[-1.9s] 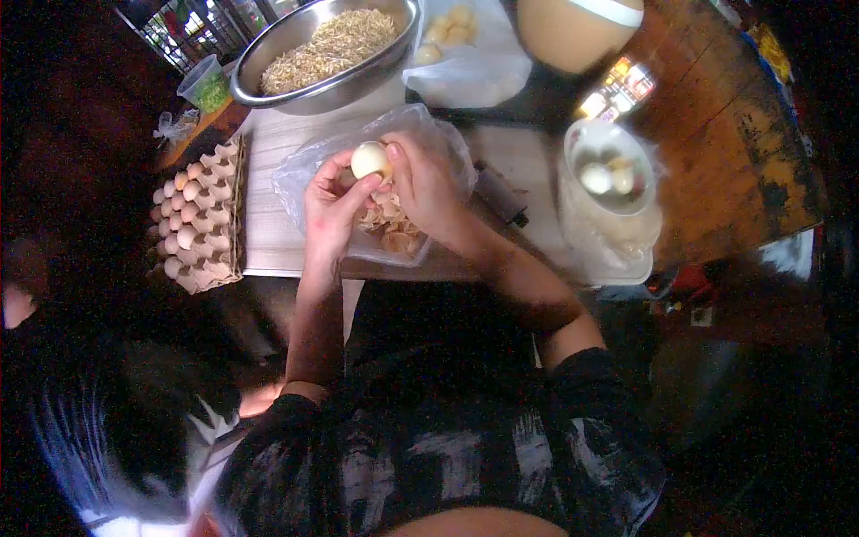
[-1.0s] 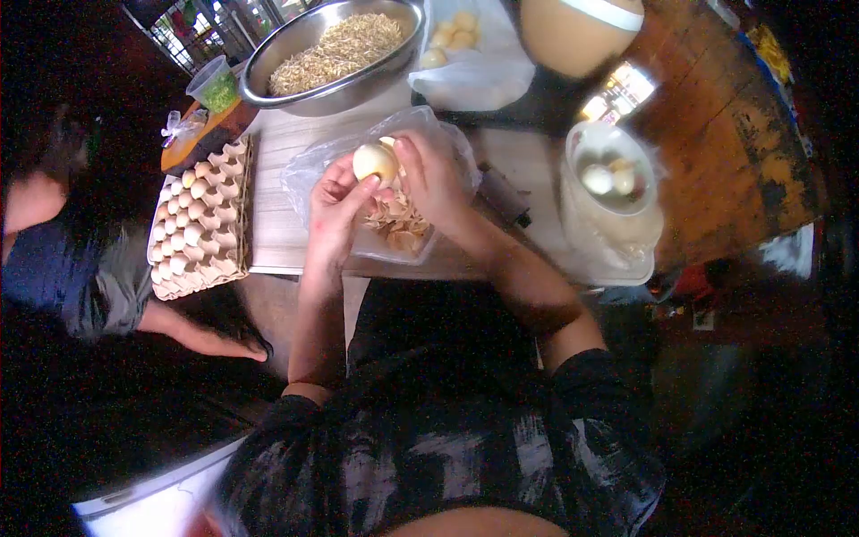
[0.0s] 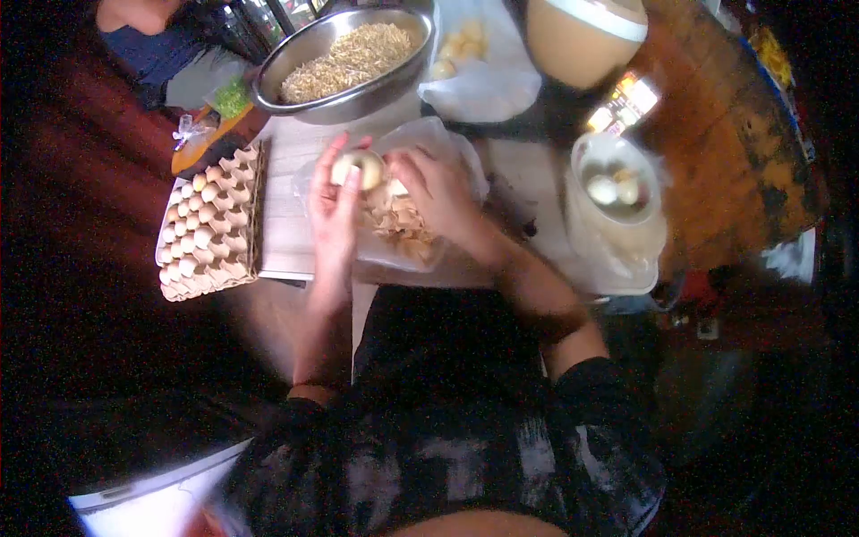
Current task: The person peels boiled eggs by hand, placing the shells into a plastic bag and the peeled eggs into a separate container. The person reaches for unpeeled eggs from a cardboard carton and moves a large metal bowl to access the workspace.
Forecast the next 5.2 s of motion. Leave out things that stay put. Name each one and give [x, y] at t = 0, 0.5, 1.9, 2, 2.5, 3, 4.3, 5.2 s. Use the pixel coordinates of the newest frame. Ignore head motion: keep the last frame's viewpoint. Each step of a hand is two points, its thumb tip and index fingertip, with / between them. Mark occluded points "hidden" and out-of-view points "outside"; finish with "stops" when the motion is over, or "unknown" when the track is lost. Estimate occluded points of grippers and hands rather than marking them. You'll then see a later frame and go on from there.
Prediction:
boiled egg: [358, 170] [382, 169] hidden hidden hidden hidden hidden hidden
boiled egg: hidden hidden hidden hidden hidden [184, 213] [374, 183] [378, 187]
left hand: [358, 164]/[347, 132] [391, 176]/[378, 151] outside outside [248, 147]/[235, 147] [191, 209]/[169, 216] [365, 170]/[385, 165] [366, 171]/[379, 167]
right hand: [396, 163]/[396, 157] [402, 158]/[393, 142] [399, 181]/[397, 153] [395, 181]/[394, 154] [382, 178]/[381, 155] [397, 163]/[401, 147] [384, 189]/[373, 150] [393, 172]/[374, 154]

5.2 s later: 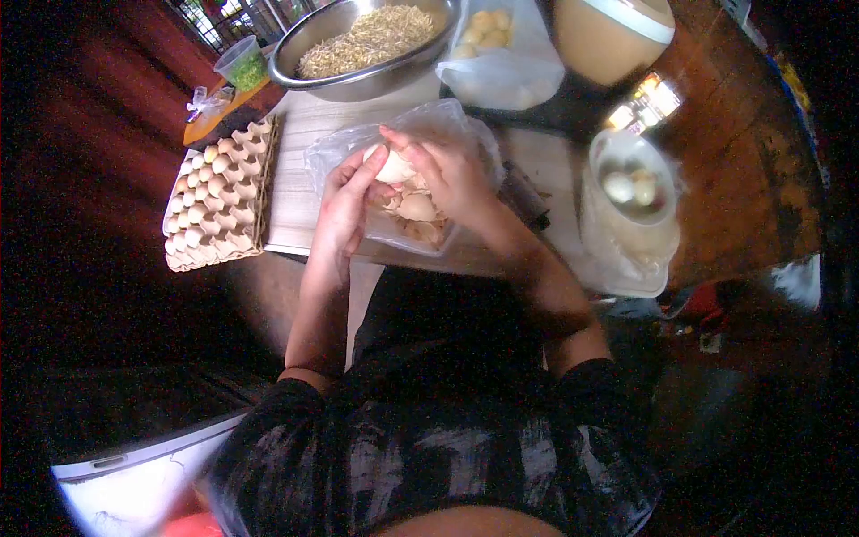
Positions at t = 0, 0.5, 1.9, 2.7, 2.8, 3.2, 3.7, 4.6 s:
boiled egg: [391, 164] [383, 159] [390, 155] [371, 140] [378, 143] [404, 150] stops
left hand: [379, 147]/[394, 144] [364, 141]/[387, 145] [379, 139]/[393, 135] [342, 129]/[366, 125] [350, 134]/[370, 128] [408, 161]/[397, 140] [394, 158]/[402, 145] [408, 159]/[403, 146]
right hand: [408, 150]/[389, 131] [404, 157]/[398, 140] [408, 156]/[411, 145] [409, 149]/[408, 139] [411, 143]/[410, 131] [433, 129]/[421, 124] stops

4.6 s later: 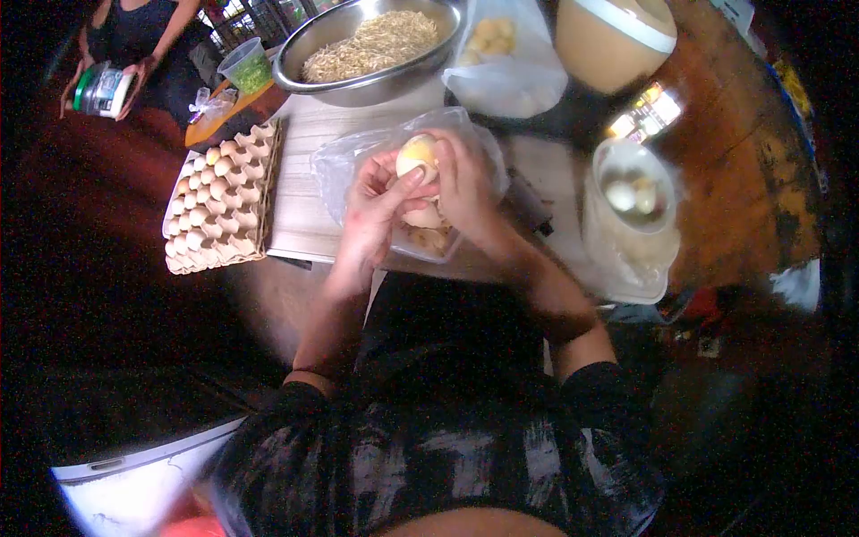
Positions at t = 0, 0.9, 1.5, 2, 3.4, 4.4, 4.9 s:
boiled egg: [417, 158] [416, 163] [396, 169] [396, 149] [390, 164] [370, 161] [382, 156]
left hand: [417, 166]/[411, 153] [410, 176]/[412, 157] [385, 175]/[394, 154] [403, 158]/[386, 130] [368, 150]/[398, 153] [345, 149]/[378, 156] [359, 144]/[393, 152]
right hand: [439, 140]/[431, 130] [438, 142]/[429, 133] [432, 143]/[430, 142] [420, 152]/[423, 127] [444, 127]/[432, 135] [401, 170]/[411, 138] [417, 151]/[419, 145]

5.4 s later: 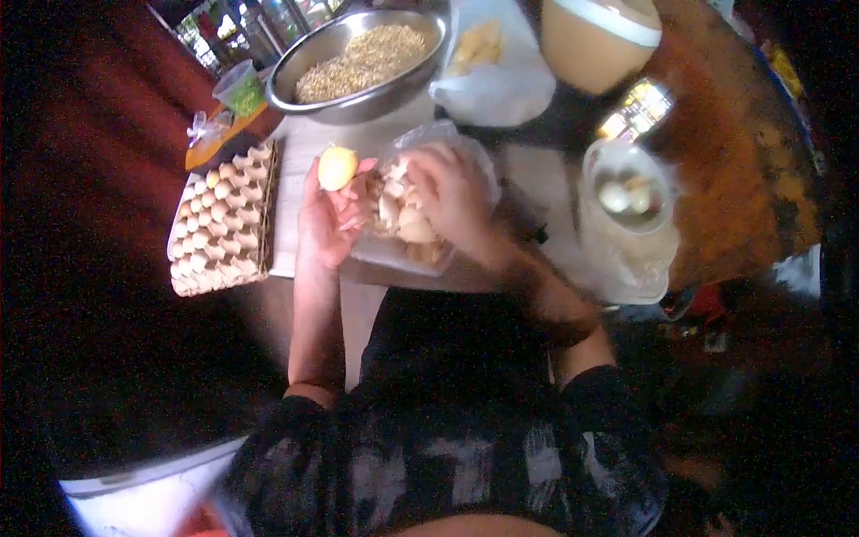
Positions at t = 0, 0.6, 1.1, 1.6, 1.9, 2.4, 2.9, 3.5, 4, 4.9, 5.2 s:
boiled egg: [337, 168] [477, 29] hidden hidden hidden hidden hidden hidden hidden hidden hidden
boiled egg: hidden hidden hidden hidden hidden [289, 179] [399, 172] [389, 176] [389, 176] [383, 167] [389, 175]
left hand: [317, 156]/[365, 156] [482, 38]/[478, 14] [467, 25]/[460, 11] [227, 204]/[210, 211] [220, 198]/[201, 201] [287, 185]/[278, 165] [379, 165]/[394, 154] [384, 170]/[400, 164] [379, 162]/[393, 158] [365, 154]/[377, 152] [376, 160]/[390, 158]
right hand: [413, 165]/[414, 151] [419, 166]/[423, 145] [415, 171]/[417, 153] [399, 174]/[399, 157] [401, 174]/[403, 162] [410, 171]/[409, 155] [398, 189]/[395, 135] [402, 179]/[393, 144] [403, 175]/[398, 149] [406, 172]/[410, 153] [404, 175]/[408, 162]

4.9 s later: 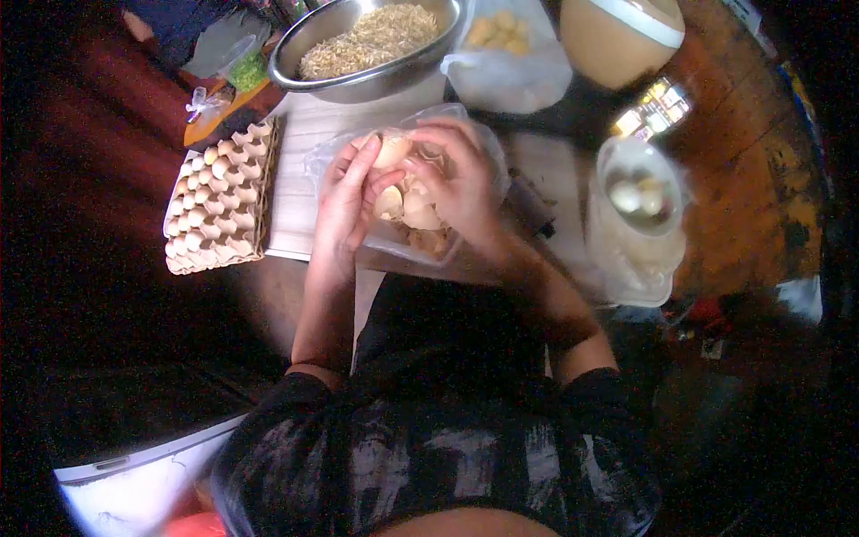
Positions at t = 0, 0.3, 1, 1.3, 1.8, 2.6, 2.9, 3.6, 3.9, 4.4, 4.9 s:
boiled egg: [389, 150] [395, 158] [385, 144] [373, 139] [387, 141] [417, 149] [402, 148] [419, 156] [415, 157] [399, 160] [387, 163]
left hand: [370, 136]/[384, 134] [382, 143]/[397, 141] [365, 132]/[372, 127] [351, 130]/[363, 126] [364, 138]/[376, 133] [403, 156]/[406, 144] [392, 158]/[397, 144] [417, 172]/[411, 146] [426, 175]/[419, 146] [389, 173]/[398, 150] [382, 164]/[395, 147]
right hand: [413, 156]/[419, 137] [411, 160]/[416, 146] [403, 170]/[406, 160] [399, 177]/[403, 166] [412, 150]/[412, 139] [448, 130]/[443, 131] [445, 129]/[441, 129] [442, 140]/[436, 135] [438, 137]/[434, 136] [435, 136]/[438, 137] [427, 138]/[428, 128]

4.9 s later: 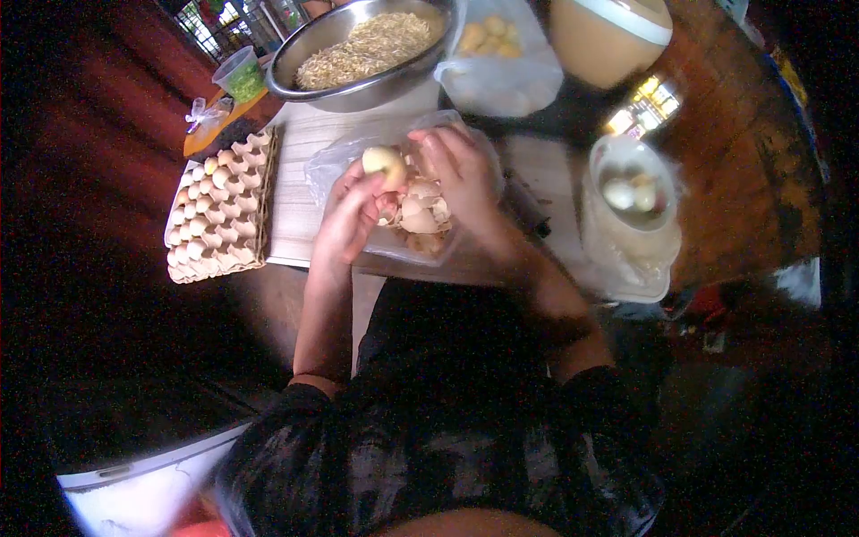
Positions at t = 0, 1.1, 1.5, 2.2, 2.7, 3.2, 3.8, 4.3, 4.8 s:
boiled egg: [384, 168] [392, 168] [405, 161] [401, 169] [406, 168] [406, 175] [402, 168] [396, 161] [387, 155]
left hand: [379, 169]/[392, 153] [409, 184]/[391, 146] [418, 176]/[402, 140] [400, 174]/[397, 147] [402, 164]/[395, 144] [405, 174]/[401, 154] [392, 165]/[402, 151] [374, 157]/[389, 152] [365, 154]/[383, 149]

